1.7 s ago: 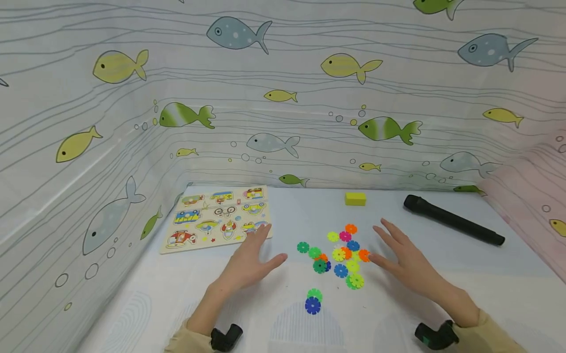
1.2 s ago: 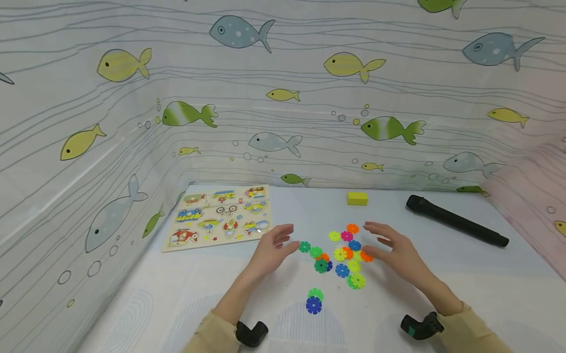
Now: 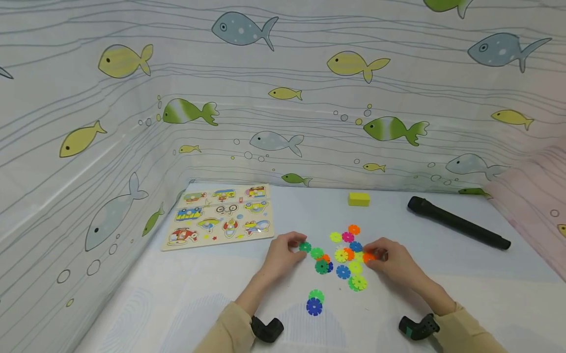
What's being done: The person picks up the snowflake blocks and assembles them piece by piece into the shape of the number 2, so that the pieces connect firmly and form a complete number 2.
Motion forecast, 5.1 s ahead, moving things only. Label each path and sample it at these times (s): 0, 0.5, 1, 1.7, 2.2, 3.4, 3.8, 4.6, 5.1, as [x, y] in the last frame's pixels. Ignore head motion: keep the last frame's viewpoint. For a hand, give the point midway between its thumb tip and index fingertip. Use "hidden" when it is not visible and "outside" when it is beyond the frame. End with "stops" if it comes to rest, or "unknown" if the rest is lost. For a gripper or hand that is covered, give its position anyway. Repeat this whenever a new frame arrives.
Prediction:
teal green snowflake block: [305, 247] [304, 252] [311, 244] [313, 230] [316, 229] [318, 232] stops
orange snowflake block: [369, 256] [372, 259] [365, 244] [342, 224] [332, 230] stops
left hand: [301, 247] [302, 250] [309, 244] [312, 229] [313, 228] [317, 231] stops
right hand: [360, 258] [361, 260] [356, 246] [337, 225] [328, 233] [327, 237] stops

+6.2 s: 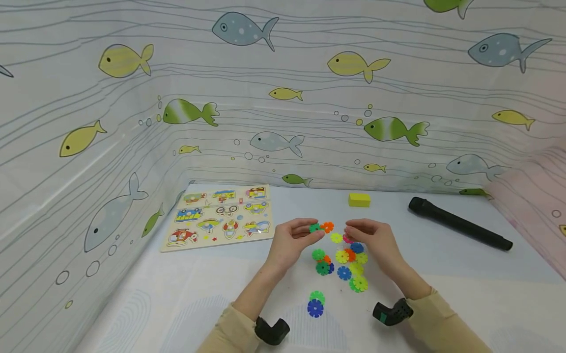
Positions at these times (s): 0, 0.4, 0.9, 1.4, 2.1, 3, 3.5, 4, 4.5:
light blue snowflake block: [356, 247] [356, 247] [356, 248] [357, 247] [352, 240] [340, 227] stops
right hand: [342, 226] [352, 232] [351, 240] [350, 245] [344, 241] [335, 226] stops

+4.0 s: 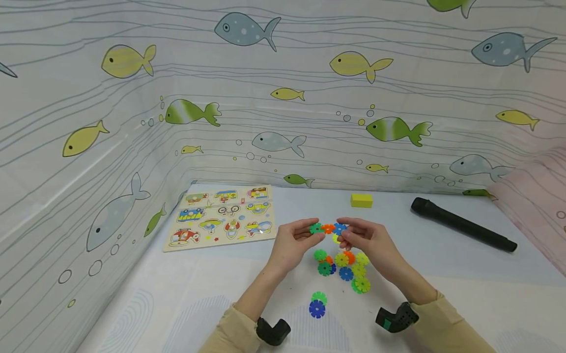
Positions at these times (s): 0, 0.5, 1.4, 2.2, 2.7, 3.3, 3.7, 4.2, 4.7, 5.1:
teal green snowflake block: [317, 228] [317, 229] [318, 229] [317, 230] [317, 229] [318, 235] [318, 242] [318, 251] stops
light blue snowflake block: [340, 228] [340, 228] [343, 230] [340, 230] [339, 231] [337, 229] [332, 234] [328, 233] stops
right hand: [336, 228] [335, 227] [335, 229] [335, 229] [333, 229] [334, 229] [331, 234] [343, 227] [360, 230] [355, 246]

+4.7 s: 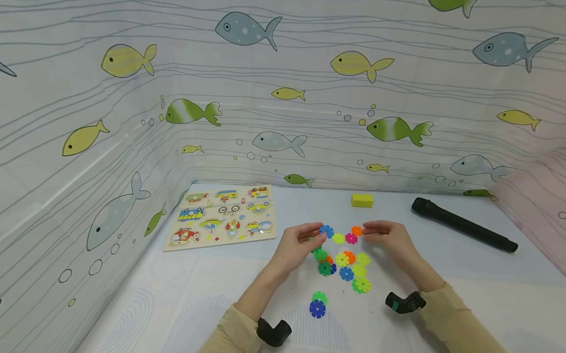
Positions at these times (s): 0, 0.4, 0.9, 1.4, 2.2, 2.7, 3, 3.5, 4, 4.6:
yellow snowflake block: [363, 259] [363, 259] [363, 259] [361, 256] [352, 238] [344, 235] [343, 234] [340, 234] stops
right hand: [360, 230] [355, 247] [354, 256] [354, 257] [347, 241] [339, 239] [338, 240] [337, 238] [336, 236] [335, 241]

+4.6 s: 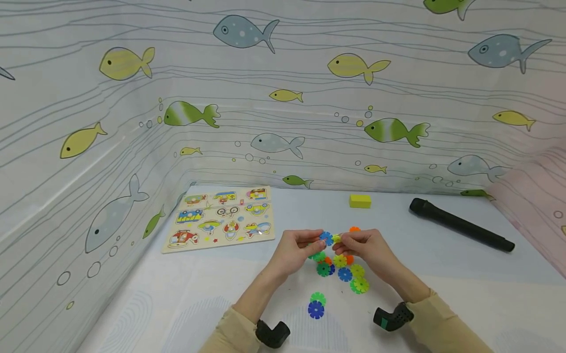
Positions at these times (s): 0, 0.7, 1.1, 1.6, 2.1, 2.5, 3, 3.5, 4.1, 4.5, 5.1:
teal green snowflake block: [314, 255] [313, 256] [312, 256] [302, 243] stops
light blue snowflake block: [326, 238] [326, 239] [325, 238] [314, 226] stops
yellow snowflake block: [337, 237] [336, 238] [335, 238] [326, 225] stops
dark blue snowflake block: [316, 310] [316, 310] [316, 310] [316, 310] [316, 310] [315, 310] [322, 297] [331, 265] [338, 237] [340, 231] [340, 229]
light green snowflake block: [317, 298] [317, 298] [317, 298] [317, 298] [317, 298] [317, 296] [327, 289] [333, 276] stops
left hand: [320, 239] [319, 240] [318, 239] [307, 226] stops
right hand: [333, 242] [333, 241] [331, 240] [318, 253] [307, 300] [307, 307] [316, 298] [326, 267] [334, 238] [336, 232] [338, 229]

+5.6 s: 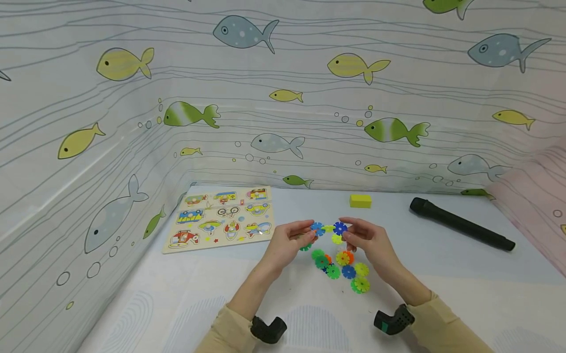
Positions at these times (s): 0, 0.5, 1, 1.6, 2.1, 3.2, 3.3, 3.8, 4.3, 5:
teal green snowflake block: [305, 246] [306, 249] [307, 250] [309, 251] [309, 251] [312, 275] stops
light blue snowflake block: [317, 229] [318, 230] [319, 232] [320, 232] [320, 233] [312, 256] stops
dark blue snowflake block: [340, 228] [340, 228] [340, 231] [341, 231] [339, 231] [330, 239] stops
left hand: [310, 229] [312, 230] [313, 234] [314, 234] [314, 234] [322, 239] stops
right hand: [337, 228] [337, 228] [336, 231] [338, 230] [336, 229] [328, 238] [328, 238] [339, 231] [351, 234] [347, 243]

